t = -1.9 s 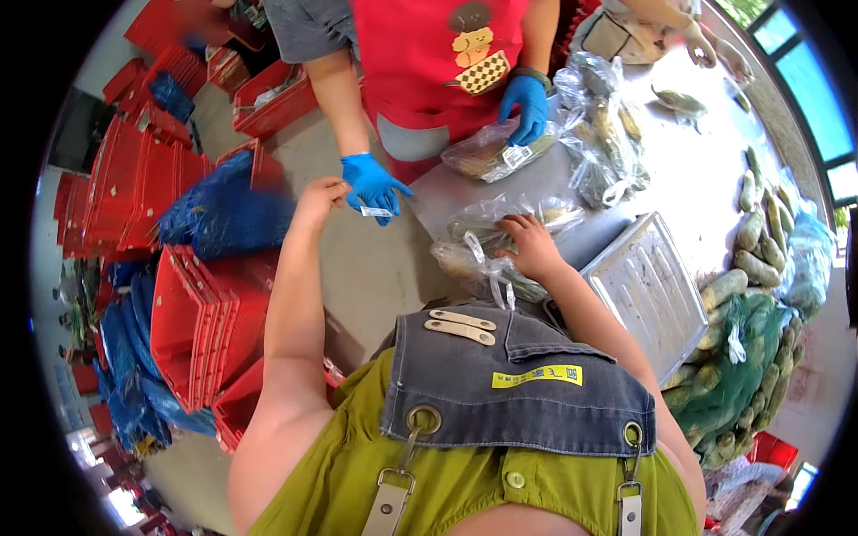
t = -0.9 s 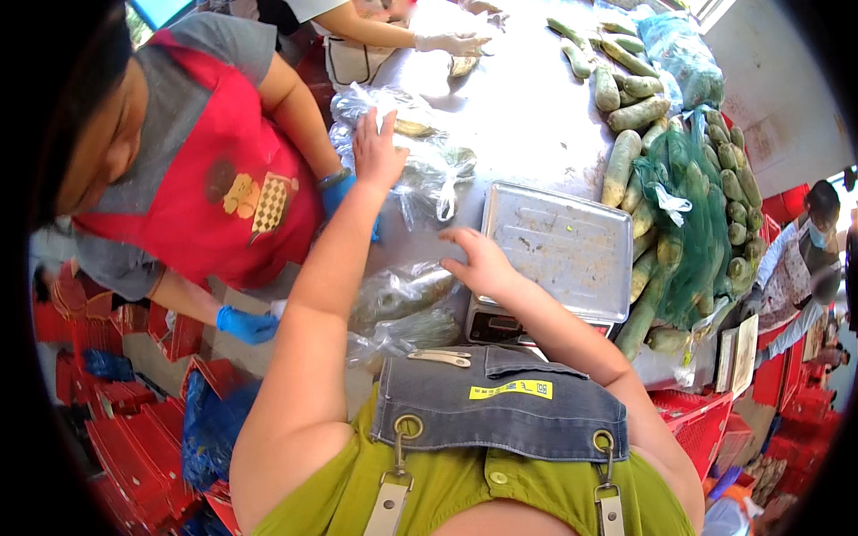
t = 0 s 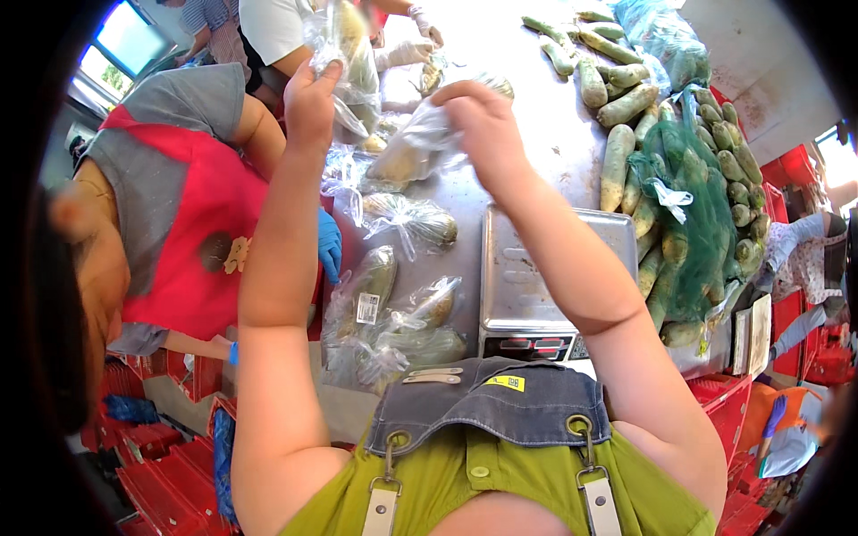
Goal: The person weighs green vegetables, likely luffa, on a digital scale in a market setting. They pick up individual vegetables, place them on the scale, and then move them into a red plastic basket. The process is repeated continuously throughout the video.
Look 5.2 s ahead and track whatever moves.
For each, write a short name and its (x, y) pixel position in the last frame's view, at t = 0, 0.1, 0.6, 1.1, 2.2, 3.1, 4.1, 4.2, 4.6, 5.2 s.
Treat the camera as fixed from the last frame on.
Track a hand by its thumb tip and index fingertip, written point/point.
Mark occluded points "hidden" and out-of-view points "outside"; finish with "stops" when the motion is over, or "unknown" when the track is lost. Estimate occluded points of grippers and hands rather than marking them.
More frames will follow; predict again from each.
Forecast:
bagged green radish: (351, 67) (355, 81) (554, 369) (571, 432) (626, 424) (692, 482) (680, 437) (678, 435) (687, 442) hidden
bagged green radish: (409, 151) (423, 152) (584, 415) (530, 412) (622, 407) (704, 475) (675, 435) (672, 433) (680, 443) hidden
bagged green radish: (418, 351) (418, 351) (418, 351) (418, 351) (427, 346) (597, 386) (654, 453) (653, 455) stops
left hand: (333, 63)/(339, 54) (324, 62)/(336, 47) (617, 335)/(620, 306) (591, 408)/(599, 396) (408, 331)/(411, 328) (654, 408)/(645, 380) (636, 485)/(636, 476) (636, 486)/(638, 478) (676, 448)/(684, 437) (515, 362)/(510, 350)
right hand: (451, 108)/(431, 107) (534, 115)/(512, 102) (643, 359)/(644, 337) (607, 429)/(612, 399) (655, 435)/(666, 421) (694, 485)/(700, 482) (659, 457)/(666, 454) (657, 454)/(665, 451) (661, 464)/(676, 456) (655, 455)/(661, 449)

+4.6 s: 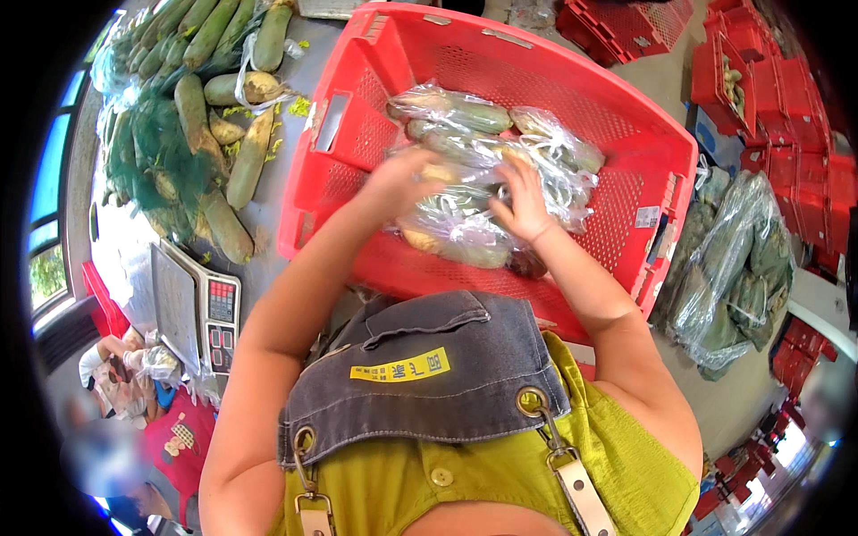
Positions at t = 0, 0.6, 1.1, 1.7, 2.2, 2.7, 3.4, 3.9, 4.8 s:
bagged green radish: hidden hidden (193, 364) (170, 389) (186, 326) (496, 81) (454, 110) (442, 105) hidden
left hand: (440, 190)/(438, 162) (206, 380)/(203, 376) (192, 381)/(189, 381) (158, 401)/(160, 400) (145, 367)/(146, 359) (241, 274)/(238, 246) (249, 319)/(250, 305) (261, 339)/(261, 329) (209, 393)/(206, 388)
right hand: (498, 203)/(496, 174) (516, 183)/(513, 169) (280, 191)/(276, 177) (202, 342)/(194, 341) (183, 354)/(151, 332) (526, 90)/(522, 85) (499, 129)/(508, 109) (433, 147)/(431, 128) (428, 104)/(433, 93)

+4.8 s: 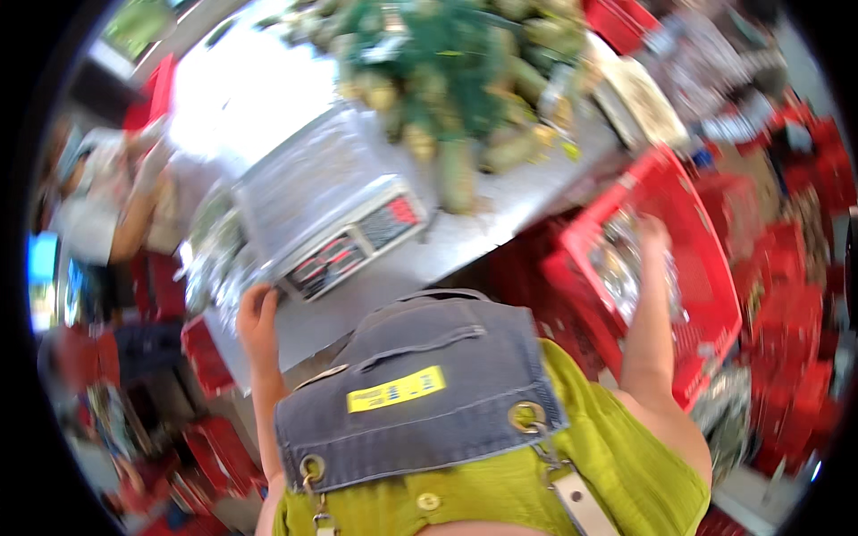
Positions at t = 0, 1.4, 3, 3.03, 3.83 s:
bunch of bagged green radishes: (221, 261) (221, 261) (227, 288) (227, 288) (240, 288)
left hand: (270, 296)/(268, 287) (235, 250)/(219, 236) (203, 276)/(204, 270) (211, 283)/(212, 276) (232, 284)/(235, 280)
right hand: (641, 222)/(643, 217) (344, 193)/(339, 181) (260, 305)/(253, 304) (258, 305)/(251, 304) (275, 321)/(267, 316)

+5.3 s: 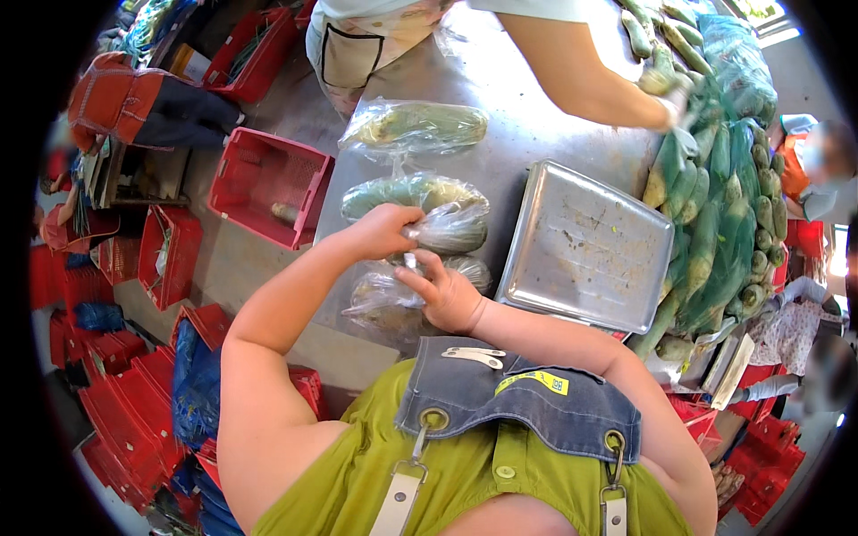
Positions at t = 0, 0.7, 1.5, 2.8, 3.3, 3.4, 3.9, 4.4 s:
bunch of bagged green radishes: (422, 241) (410, 242) (574, 368) (651, 420) (644, 429) (646, 427) (643, 425) (648, 430)
bagged green radish: (418, 127) (425, 116) (236, 298) (660, 498) (609, 465) stops
left hand: (412, 243)/(419, 226) (399, 148)/(397, 136) (208, 242)/(217, 224) (658, 496)/(663, 490) (610, 460)/(614, 454) (621, 460)/(629, 455) (619, 443)/(629, 438) (642, 457)/(658, 452)
right hand: (426, 293)/(399, 266) (416, 278)/(392, 260) (567, 440)/(575, 441) (648, 431)/(662, 427) (648, 436)/(657, 434) (645, 438)/(655, 434) (653, 437)/(664, 428) (643, 452)/(653, 447)

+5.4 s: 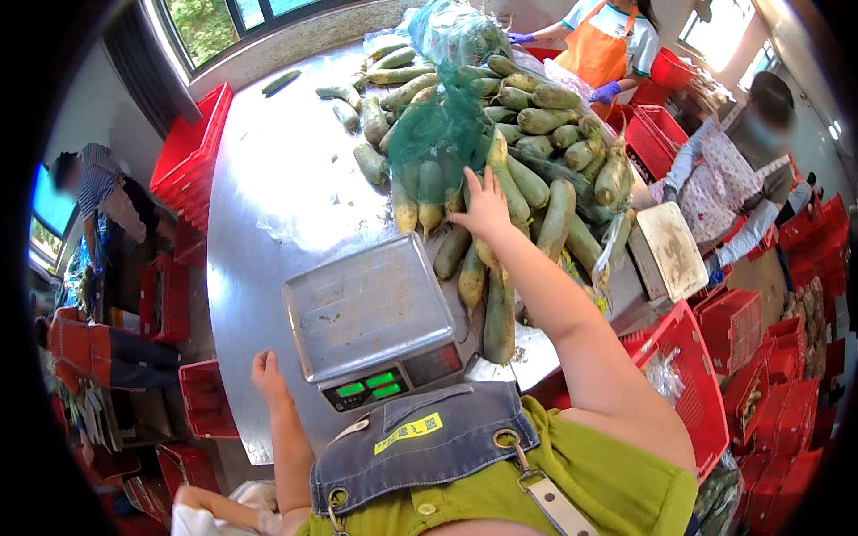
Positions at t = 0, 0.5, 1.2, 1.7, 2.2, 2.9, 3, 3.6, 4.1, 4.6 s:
green mesh sack: (440, 137) (347, 178) (382, 92) (347, 158) stops
clear plastic bag: (288, 225) (288, 225) (288, 225) (275, 235) (259, 235) (276, 224) stops
green radish: (555, 221) (555, 221) (555, 221) (557, 216) (548, 223) (522, 210) (493, 202) (449, 147) hidden hidden
green radish: hidden (504, 181) (504, 181) (504, 181) (504, 181) (504, 181) (504, 181) (505, 178) (422, 167) (431, 152)
green radish: hidden (485, 221) (485, 221) (485, 221) (485, 221) (485, 221) (485, 221) (485, 221) (478, 230) (472, 237)
left hand: (271, 352)/(273, 350) (290, 271)/(309, 262) (355, 40)/(362, 42) (282, 240)/(275, 229) (268, 234)/(260, 231) (526, 273)/(518, 256) (495, 245)/(488, 234) (454, 209)/(439, 191) (502, 252)/(461, 236) (464, 235)/(472, 241)
right hand: (456, 217)/(473, 170) (337, 227)/(327, 213) (531, 216)/(547, 195) (546, 241)/(570, 224) (536, 235)/(567, 216) (528, 239)/(527, 212) (524, 237)/(522, 210) (509, 220)/(526, 205) (450, 141)/(450, 147) (470, 151)/(472, 141)

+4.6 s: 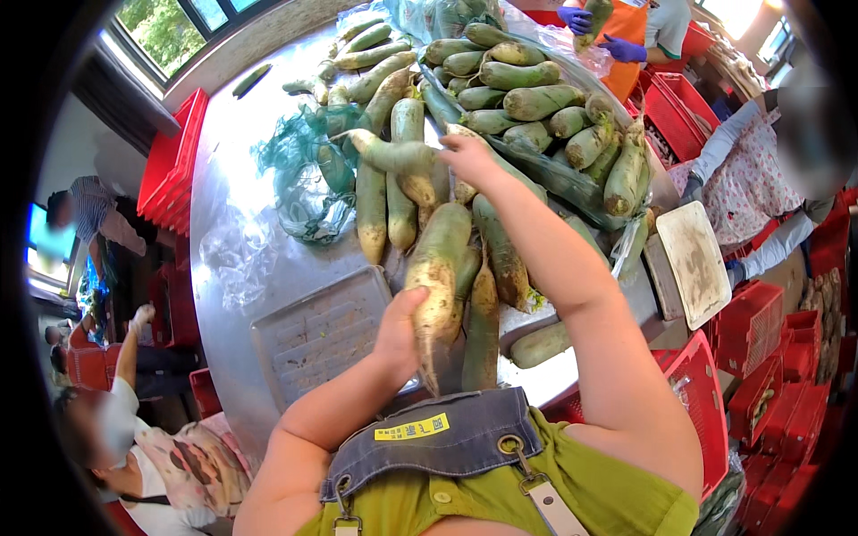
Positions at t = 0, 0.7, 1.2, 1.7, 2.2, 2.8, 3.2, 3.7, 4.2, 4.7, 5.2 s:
green radish: (395, 155) (416, 145) stops
green radish: (437, 275) (371, 98) (371, 98) hidden hidden hidden hidden hidden hidden hidden hidden
green radish: (512, 172) (488, 164) (455, 147) (466, 149) stops
green radish: hidden (338, 241) (330, 218) (334, 326) (324, 341) (334, 321) (334, 286) (344, 180) stops
green radish: (542, 344) (542, 344) (542, 344) (542, 344) (542, 344) (542, 344) (559, 335) (572, 297) (448, 274) (342, 337) (331, 354)
left hand: (421, 281)/(438, 278) (347, 142)/(329, 139) (335, 204)/(342, 215) (318, 361)/(296, 323) (230, 345)/(232, 333) (307, 363)/(285, 337) (310, 312)/(317, 316) (406, 250)/(405, 232) (426, 306)/(425, 285) (333, 366)/(318, 327) (246, 346)/(237, 328)
right hand: (441, 152)/(446, 136) (501, 204)/(523, 171) (463, 183)/(486, 148) (486, 383)/(469, 350) (485, 395)/(471, 367) (499, 373)/(484, 341) (539, 350)/(539, 315) (570, 329)/(579, 299) (460, 278)/(454, 254) (584, 281)/(603, 245) (598, 285)/(611, 265)

